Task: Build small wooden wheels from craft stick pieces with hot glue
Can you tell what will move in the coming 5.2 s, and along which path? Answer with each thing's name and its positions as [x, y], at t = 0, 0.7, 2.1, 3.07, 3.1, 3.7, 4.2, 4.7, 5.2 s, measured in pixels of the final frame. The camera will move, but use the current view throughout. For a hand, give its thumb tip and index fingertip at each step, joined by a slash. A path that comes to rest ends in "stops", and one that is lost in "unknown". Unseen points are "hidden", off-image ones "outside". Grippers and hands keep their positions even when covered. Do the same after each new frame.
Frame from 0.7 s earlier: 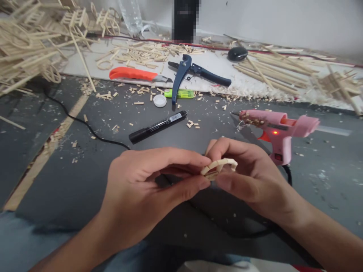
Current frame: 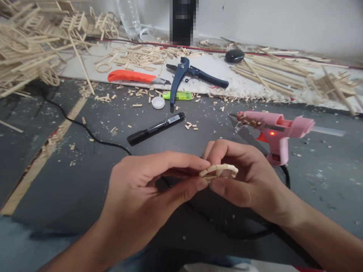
small wooden wheel: [219, 172] [219, 169] [202, 164] [203, 160] [203, 159] [205, 157] stops
short wooden spoke piece: [210, 178] [207, 174] [200, 165] [180, 160] [181, 160] [166, 142] [140, 111] [147, 119] [168, 136]
dark blue cutting pliers: [188, 72] [188, 72] [188, 72] [188, 72] [188, 72] [181, 64] outside hidden hidden
left hand: [211, 177]/[210, 169] [210, 187]/[213, 163] [200, 172]/[200, 154] [175, 158]/[177, 161] [177, 158]/[178, 160] [176, 150]/[179, 156] [131, 101]/[148, 108] [142, 124]/[135, 115] [154, 136]/[152, 133]
right hand: [205, 185]/[216, 177] [205, 176]/[212, 178] [198, 165]/[200, 170] [205, 153]/[204, 147] [206, 152]/[204, 144] [175, 83]/[188, 72] [184, 65]/[192, 68] [197, 189]/[186, 181] [195, 224]/[170, 199]

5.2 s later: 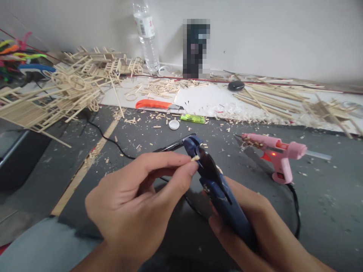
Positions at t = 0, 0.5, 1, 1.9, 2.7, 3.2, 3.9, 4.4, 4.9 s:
short wooden spoke piece: [195, 159] [195, 156] [190, 150] [196, 157] [194, 155] [194, 154] [192, 152] [178, 140] [189, 149]
dark blue cutting pliers: [214, 181] [214, 180] [217, 173] [215, 181] [213, 181] [211, 182] [209, 173] [194, 93] [195, 101]
left hand: [184, 158]/[185, 157] [183, 156]/[190, 155] [187, 152]/[188, 153] [187, 166]/[193, 156] [186, 166]/[193, 157] [185, 164]/[191, 157] [185, 160]/[189, 152] [174, 140]/[175, 141] [185, 156]/[185, 153]
right hand: [214, 226]/[194, 204] [209, 210]/[218, 219] [213, 204]/[221, 217] [212, 212]/[215, 222] [207, 215]/[213, 219] [206, 211]/[212, 219] [205, 205]/[220, 223] [191, 98]/[200, 90] [187, 86]/[185, 86]

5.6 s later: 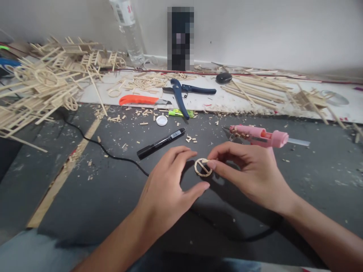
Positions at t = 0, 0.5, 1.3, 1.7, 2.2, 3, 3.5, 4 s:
short wooden spoke piece: [204, 161] [203, 165] [210, 173] [203, 177] [202, 177] hidden hidden hidden
left hand: [203, 178]/[196, 154] [202, 176]/[203, 165] [207, 177]/[203, 164] [207, 180]/[208, 165] [206, 179]/[208, 167] [193, 177]/[201, 177] [197, 171]/[196, 180] [191, 162]/[190, 167]
right hand: [205, 165]/[207, 165] [205, 168]/[208, 169] [213, 174]/[215, 177] [210, 178]/[206, 178] [208, 178]/[206, 164] [201, 182]/[201, 171] [219, 177]/[222, 176] [247, 142]/[249, 149]

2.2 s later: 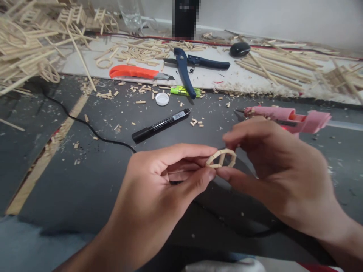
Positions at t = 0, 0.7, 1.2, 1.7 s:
small wooden wheel: [221, 159] [218, 161] [212, 163] [212, 163]
pink hot glue gun: [288, 121] [288, 121] [288, 121] [279, 124]
left hand: [220, 168]/[225, 153] [200, 166]/[210, 166] [203, 158]/[201, 169] [198, 148]/[195, 153]
right hand: [220, 167]/[221, 149] [209, 171]/[209, 158] [231, 167]/[235, 165] [267, 127]/[266, 136]

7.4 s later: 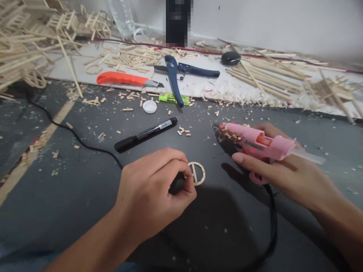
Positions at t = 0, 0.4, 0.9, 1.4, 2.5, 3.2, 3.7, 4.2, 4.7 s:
small wooden wheel: [195, 174] [195, 174] [195, 172] [195, 172] [196, 172] [194, 173] [203, 183] [205, 185] [205, 190]
short wooden spoke piece: hidden hidden hidden hidden hidden [189, 170] [198, 182] [199, 184] [199, 190]
left hand: [184, 174]/[189, 176] [187, 172]/[195, 176] [186, 172]/[190, 180] [188, 171]/[190, 180] [180, 176]/[189, 179] [181, 165]/[185, 166] [197, 182]/[200, 186] [202, 188]/[199, 195] [199, 190]/[197, 201]

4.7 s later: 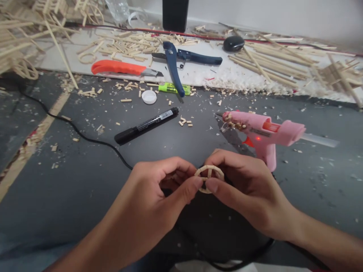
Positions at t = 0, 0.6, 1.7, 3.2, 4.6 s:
small wooden wheel: [209, 179] [209, 174] [213, 181] [205, 179] [187, 161]
short wooden spoke piece: [204, 179] [203, 175] [207, 181] hidden [183, 158]
left hand: [203, 180]/[202, 191] [201, 177]/[201, 183] [205, 183]/[210, 186] [188, 178]/[185, 196] [120, 66]/[115, 65]
right hand: [199, 186]/[204, 185] [200, 174]/[201, 181] [206, 182]/[206, 189] [200, 178]/[203, 187] [195, 173]/[186, 157]

